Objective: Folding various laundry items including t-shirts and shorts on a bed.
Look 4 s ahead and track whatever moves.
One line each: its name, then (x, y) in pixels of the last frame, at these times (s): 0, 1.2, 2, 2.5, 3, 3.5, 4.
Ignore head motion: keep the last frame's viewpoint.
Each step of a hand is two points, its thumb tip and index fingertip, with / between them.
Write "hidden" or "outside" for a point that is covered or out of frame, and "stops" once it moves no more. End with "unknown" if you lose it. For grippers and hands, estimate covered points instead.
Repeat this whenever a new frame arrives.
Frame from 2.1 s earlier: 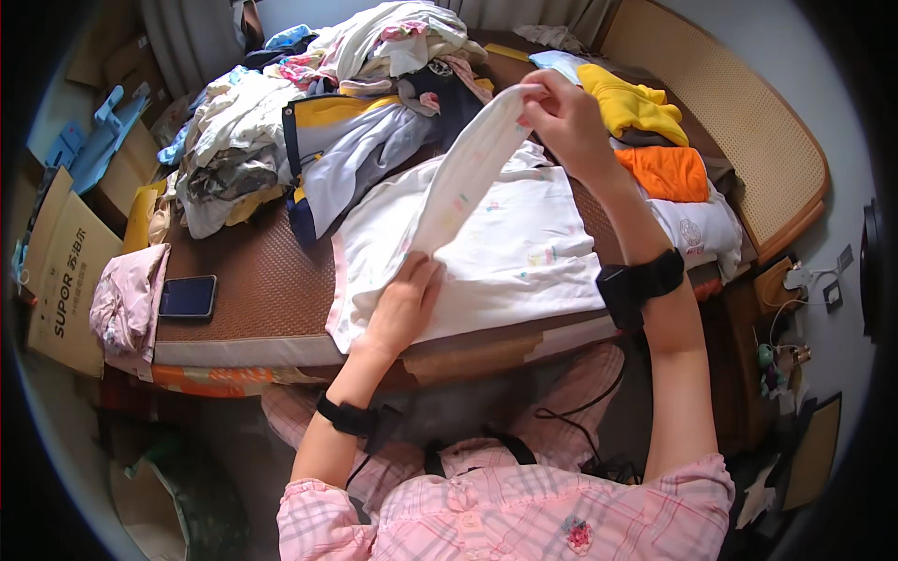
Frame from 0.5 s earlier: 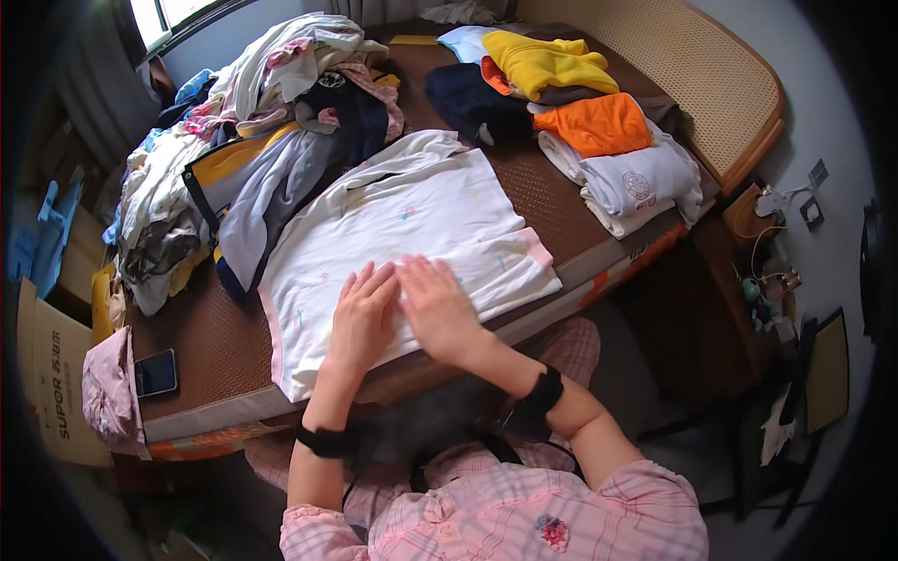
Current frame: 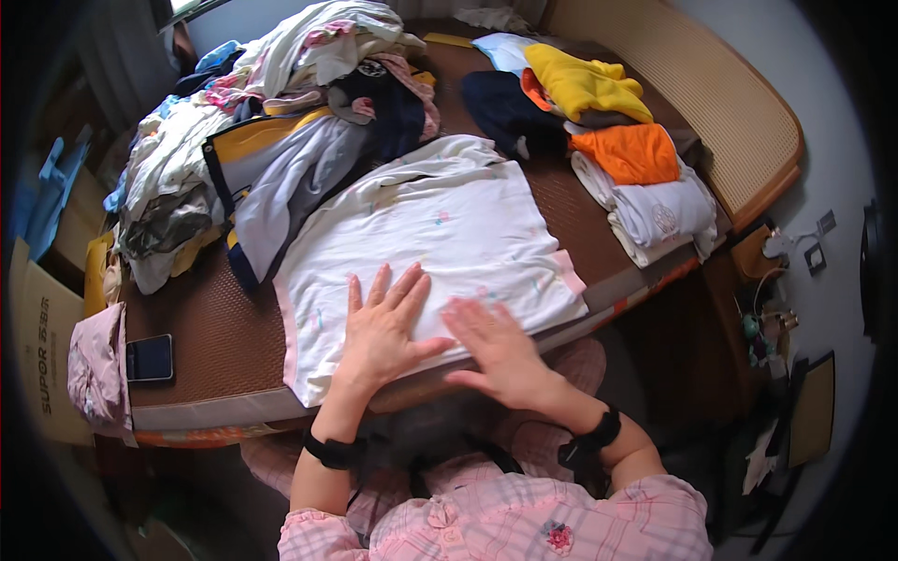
white long-sleeved shirt with pink trim: (425, 261) (424, 291) (426, 291) (421, 295) (415, 297) (419, 300) (428, 294)
left hand: (450, 335)/(423, 275) (330, 274)/(327, 248) (315, 275)/(299, 250) (370, 270)/(361, 243) (333, 269)/(326, 252) (293, 260)/(334, 278) (309, 261)/(333, 281)
right hand: (466, 359)/(468, 298) (506, 218)/(486, 194) (498, 236)/(493, 212) (414, 261)/(416, 234) (492, 303)/(497, 302) (476, 346)/(465, 351) (539, 254)/(548, 248)

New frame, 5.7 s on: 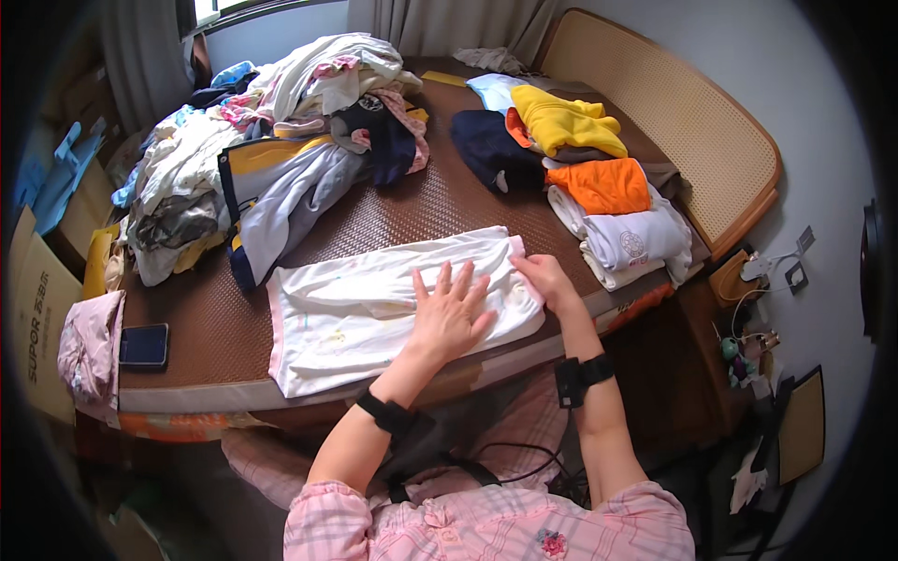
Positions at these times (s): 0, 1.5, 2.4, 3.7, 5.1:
white long-sleeved shirt with pink trim: (407, 309) (401, 302) (415, 293) (414, 295) (338, 316)
left hand: (491, 310)/(481, 274) (358, 312)/(343, 290) (455, 295)/(449, 267) (459, 291)/(458, 274) (296, 280)/(287, 274)
right hand: (510, 255)/(511, 264) (463, 286)/(474, 252) (490, 234)/(489, 216) (502, 290)/(514, 280) (356, 384)/(342, 348)

